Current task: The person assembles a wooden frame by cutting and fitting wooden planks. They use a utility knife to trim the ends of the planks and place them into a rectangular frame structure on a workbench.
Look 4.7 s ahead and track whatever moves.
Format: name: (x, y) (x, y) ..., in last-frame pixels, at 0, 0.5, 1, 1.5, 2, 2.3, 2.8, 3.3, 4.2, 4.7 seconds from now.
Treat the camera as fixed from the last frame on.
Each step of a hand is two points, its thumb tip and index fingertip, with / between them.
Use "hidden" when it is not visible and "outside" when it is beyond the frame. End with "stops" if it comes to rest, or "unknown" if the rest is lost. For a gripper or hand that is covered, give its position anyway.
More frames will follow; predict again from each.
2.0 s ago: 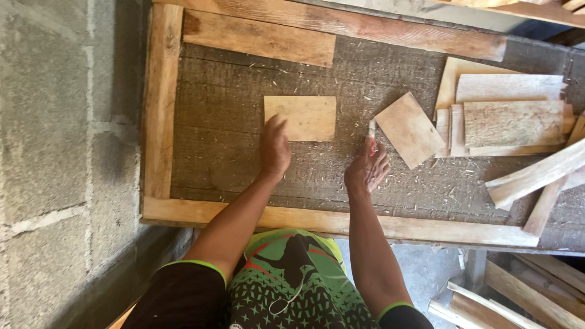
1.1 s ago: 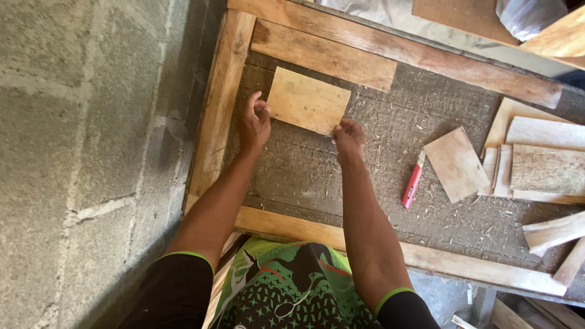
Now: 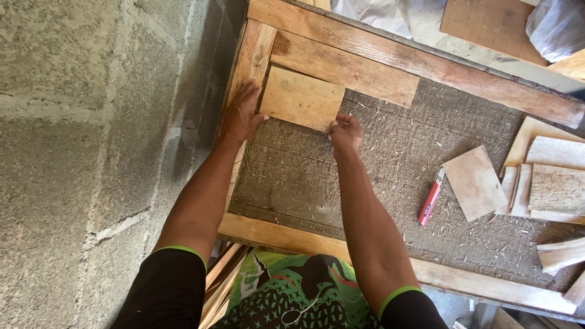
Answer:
left hand: (268, 117)/(258, 85) (262, 113)/(260, 92) (262, 113)/(261, 92) (262, 113)/(260, 90) (262, 116)/(257, 89) (262, 116)/(257, 87) (262, 116)/(258, 89) (263, 114)/(260, 92) (263, 113)/(262, 90) (241, 106)/(250, 78)
right hand: (333, 122)/(337, 117) (329, 121)/(333, 116) (331, 121)/(334, 116) (331, 123)/(334, 115) (372, 119)/(403, 104) (379, 121)/(418, 102) (380, 121)/(413, 100) (322, 139)/(341, 108) (318, 138)/(334, 108) (322, 140)/(344, 109)

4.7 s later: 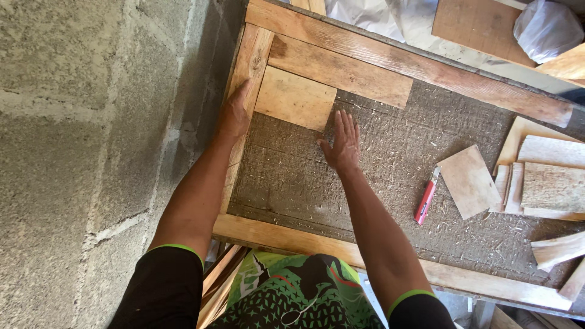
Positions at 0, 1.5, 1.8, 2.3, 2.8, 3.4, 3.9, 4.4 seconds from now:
speckled wooden plank: (562, 187) (562, 187) (562, 187) (584, 197) (445, 173) (338, 155) (352, 161) (344, 157)
red utility knife: (427, 197) (427, 197) (427, 197) (427, 197) (427, 197) (429, 183) (429, 177) (404, 183)
left hand: (239, 109)/(247, 81) (358, 218)/(353, 191) (361, 219)/(356, 189) (361, 220)/(355, 189) (397, 196)/(385, 181) (288, 147)/(287, 131) (310, 152)/(306, 144) (378, 183)/(397, 166)
right hand: (319, 142)/(340, 110) (497, 204)/(522, 204) (514, 202)/(548, 200) (553, 213)/(565, 208) (402, 224)/(408, 213) (420, 198)/(438, 187) (425, 189)/(429, 187) (409, 197)/(418, 175)

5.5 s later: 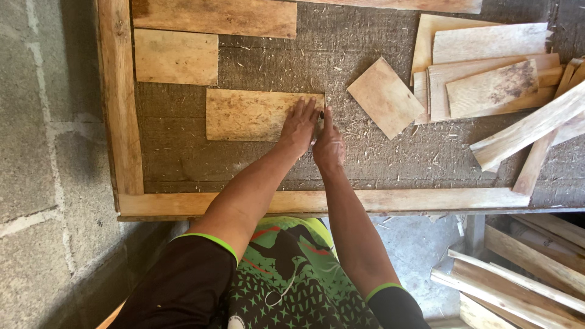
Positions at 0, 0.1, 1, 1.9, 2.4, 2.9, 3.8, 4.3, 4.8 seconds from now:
red utility knife: (321, 121) (322, 124) (323, 145) (324, 167) (324, 122) (324, 122) (324, 139) (334, 147) (324, 122)
left hand: (304, 129)/(318, 108) (302, 129)/(318, 108) (301, 132)/(319, 110) (311, 136)/(317, 108) (308, 146)/(317, 110) (305, 143)/(319, 108) (301, 133)/(322, 109) (302, 144)/(319, 108) (309, 151)/(320, 106)
right hand: (321, 130)/(330, 108) (324, 133)/(330, 109) (326, 160)/(327, 137) (326, 183)/(326, 159) (319, 133)/(330, 110) (322, 134)/(334, 113) (329, 151)/(327, 135) (334, 160)/(337, 141) (326, 136)/(332, 113)

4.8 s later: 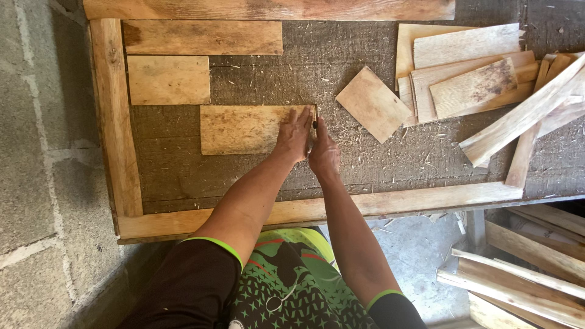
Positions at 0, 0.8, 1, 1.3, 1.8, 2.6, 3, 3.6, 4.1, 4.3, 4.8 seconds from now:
red utility knife: (315, 127) (318, 158) (324, 157) (319, 141) (319, 144) (317, 143) (318, 143) (318, 146) (340, 148) (352, 135) (356, 138)
left hand: (303, 155)/(310, 112) (297, 151)/(309, 114) (303, 154)/(309, 117) (310, 146)/(311, 129) (306, 147)/(311, 129) (306, 148)/(311, 128) (307, 146)/(313, 126) (306, 144)/(313, 127) (308, 146)/(311, 125) (282, 132)/(284, 116) (217, 152)/(207, 137)
right hand: (318, 140)/(323, 118) (323, 168)/(320, 148) (330, 166)/(325, 152) (325, 153)/(322, 134) (321, 156)/(324, 135) (321, 155)/(322, 134) (324, 153)/(324, 135) (323, 155)/(320, 139) (343, 166)/(344, 141) (346, 160)/(349, 125) (323, 147)/(329, 134)

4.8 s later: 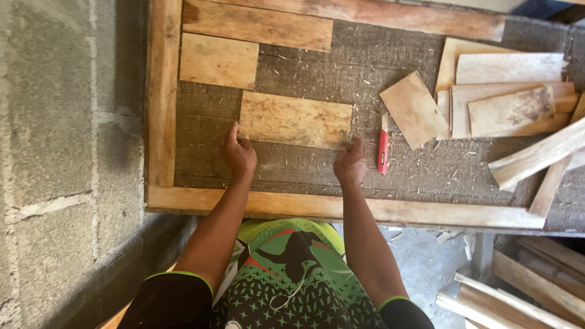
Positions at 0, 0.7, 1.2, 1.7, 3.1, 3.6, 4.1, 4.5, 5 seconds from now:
speckled wooden plank: (295, 120) (242, 113) (236, 110) (237, 110) (236, 111) (239, 116) stops
left hand: (243, 138)/(235, 122) (181, 127)/(173, 115) (183, 128)/(176, 116) (189, 133)/(182, 120) (191, 133)/(175, 115) (208, 100)/(201, 87) (218, 98)/(209, 83) stops
right hand: (346, 148)/(354, 137) (300, 137)/(303, 135) (294, 134)/(298, 129) (295, 133)/(299, 128) (296, 131)/(299, 128) (273, 107)/(270, 91) (267, 102)/(262, 78) stops

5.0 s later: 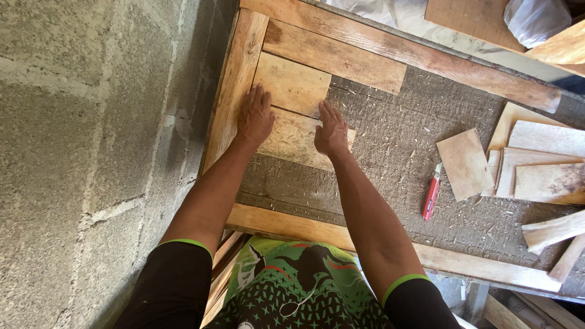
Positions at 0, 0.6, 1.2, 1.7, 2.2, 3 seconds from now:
left hand: (275, 114)/(267, 92) (275, 115)/(267, 92) (271, 114)/(267, 91) (271, 116)/(269, 91) (262, 108)/(265, 88) (238, 149)/(230, 128)
right hand: (320, 130)/(323, 103) (321, 129)/(322, 102) (322, 129)/(323, 103) (320, 122)/(326, 104) (325, 128)/(339, 106) (325, 173)/(349, 142)

